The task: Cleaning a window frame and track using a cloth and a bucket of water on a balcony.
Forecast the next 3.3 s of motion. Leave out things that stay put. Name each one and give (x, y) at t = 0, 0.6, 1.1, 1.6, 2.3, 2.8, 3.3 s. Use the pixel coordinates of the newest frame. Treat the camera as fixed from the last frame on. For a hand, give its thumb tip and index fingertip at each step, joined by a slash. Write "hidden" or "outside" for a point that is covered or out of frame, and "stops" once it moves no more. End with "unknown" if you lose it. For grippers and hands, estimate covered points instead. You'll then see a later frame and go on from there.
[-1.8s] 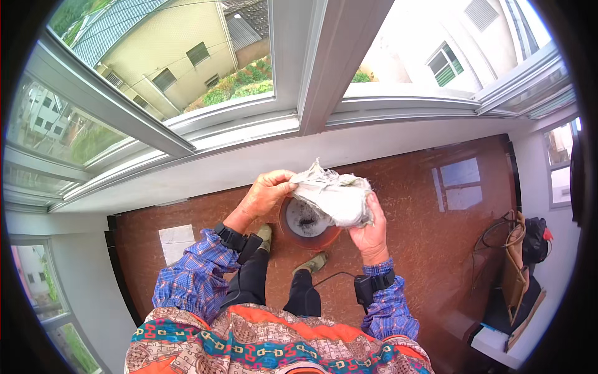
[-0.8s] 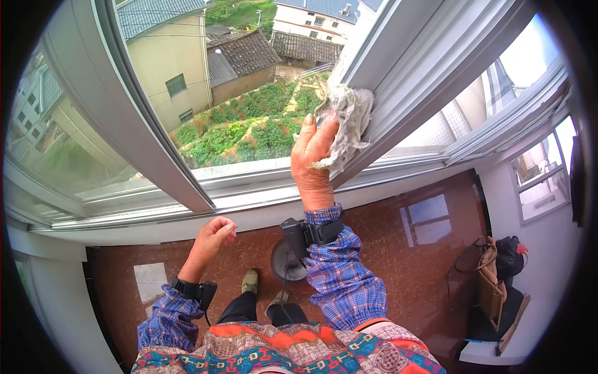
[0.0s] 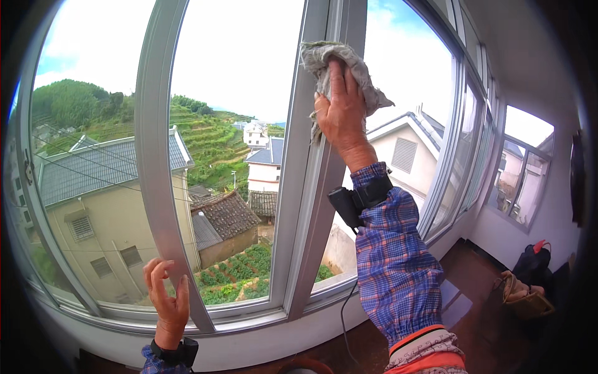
grey-white cleaning cloth: (342, 75) (308, 20) (293, 46) (288, 75) (328, 80) (311, 81) (312, 3)
aluminium-framed sliding window pane: (93, 159) (81, 123) (72, 119) (60, 129) (40, 155) hidden hidden
left hand: (181, 283)/(170, 263) (179, 243)/(171, 213) (176, 243)/(170, 217) (149, 244)/(137, 219) (97, 243)/(73, 211) (61, 239)/(38, 215) (43, 223)/(28, 212)
right hand: (321, 92)/(334, 61) (282, 27)/(289, 26) (268, 45)/(286, 31) (265, 76)/(281, 60) (312, 87)/(320, 73) (286, 78)/(302, 68) outside

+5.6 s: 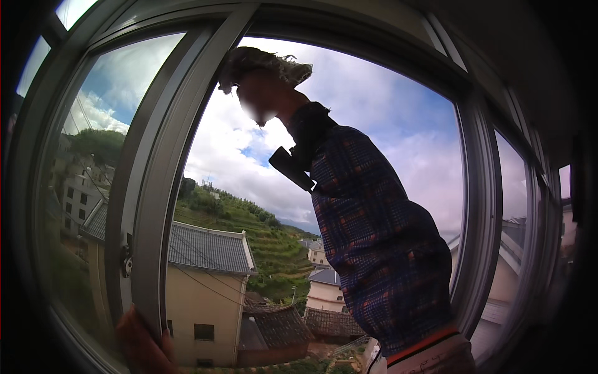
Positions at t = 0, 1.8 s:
grey-white cleaning cloth: (262, 67) (233, 175)
aluminium-framed sliding window pane: (107, 196) (89, 254)
left hand: (161, 333)/(131, 308) (136, 306)/(110, 278)
right hand: (236, 90)/(228, 88) (216, 168)/(202, 134)

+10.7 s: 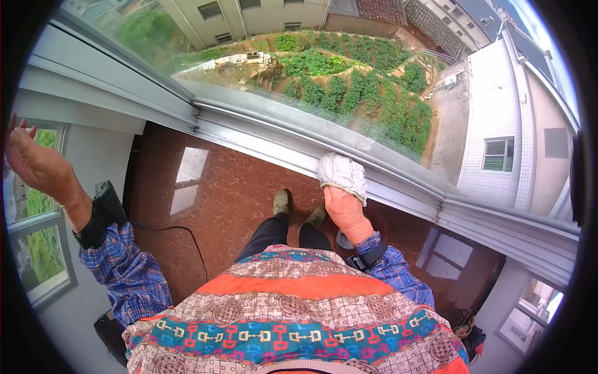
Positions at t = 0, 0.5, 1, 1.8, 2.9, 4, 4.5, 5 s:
grey-white cleaning cloth: (342, 176) (218, 122) (372, 176) (329, 166) (242, 130) (242, 127) (272, 145) (243, 146)
left hand: (25, 145)/(20, 125) (181, 182)/(178, 174) (210, 187)/(210, 181) (229, 197)/(228, 191) (223, 208)/(222, 203) (228, 210)/(228, 205) (244, 153)/(239, 153) (216, 138)/(217, 139)
right hand: (328, 188)/(329, 169) (206, 131)/(203, 124) (359, 191)/(358, 177) (319, 180)/(319, 172) (235, 157)/(235, 141) (221, 156)/(222, 141) (275, 183)/(263, 161) (267, 141)/(265, 130)

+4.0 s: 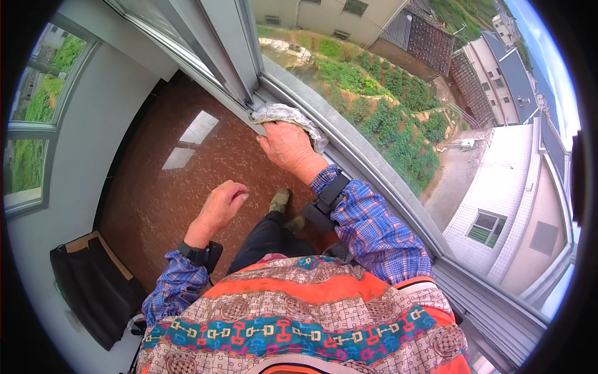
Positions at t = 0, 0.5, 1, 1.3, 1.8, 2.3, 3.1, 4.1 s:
grey-white cleaning cloth: (292, 120) (321, 152) (293, 141) (281, 113) (290, 120) (354, 184) (394, 213) (339, 179)
left hand: (244, 197)/(245, 191) (287, 147)/(282, 145) (271, 122)/(270, 123) (247, 114)/(245, 114) (251, 148)/(251, 147) (269, 143)/(269, 143) (317, 181)/(317, 172) (314, 180)/(313, 152)
right hand: (260, 140)/(265, 125) (309, 189)/(307, 164) (317, 146)/(320, 135) (278, 132)/(271, 107) (258, 116)/(254, 95) (344, 193)/(351, 173) (362, 180)/(366, 173) (355, 199)/(353, 192)

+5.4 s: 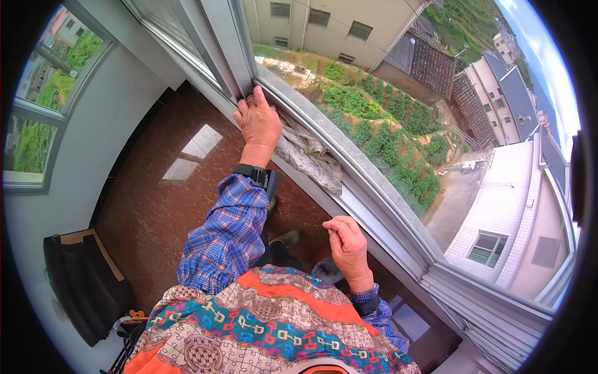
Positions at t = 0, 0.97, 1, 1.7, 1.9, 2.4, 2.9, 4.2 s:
grey-white cleaning cloth: (304, 151) (320, 162) (321, 165) (299, 146) (298, 145) (335, 185) (380, 224) (281, 151)
left hand: (274, 110)/(258, 90) (306, 159)/(302, 133) (311, 164)/(308, 139) (277, 117)/(271, 102) (276, 116)/(269, 103) (349, 195)/(352, 191) (370, 229)/(379, 216) (266, 149)/(265, 143)
right hand: (331, 231)/(328, 226) (334, 223)/(329, 219) (332, 220)/(327, 215) (330, 214)/(326, 208) (324, 219)/(321, 214) (342, 244)/(340, 238) (373, 251)/(383, 238) (272, 126)/(276, 120)

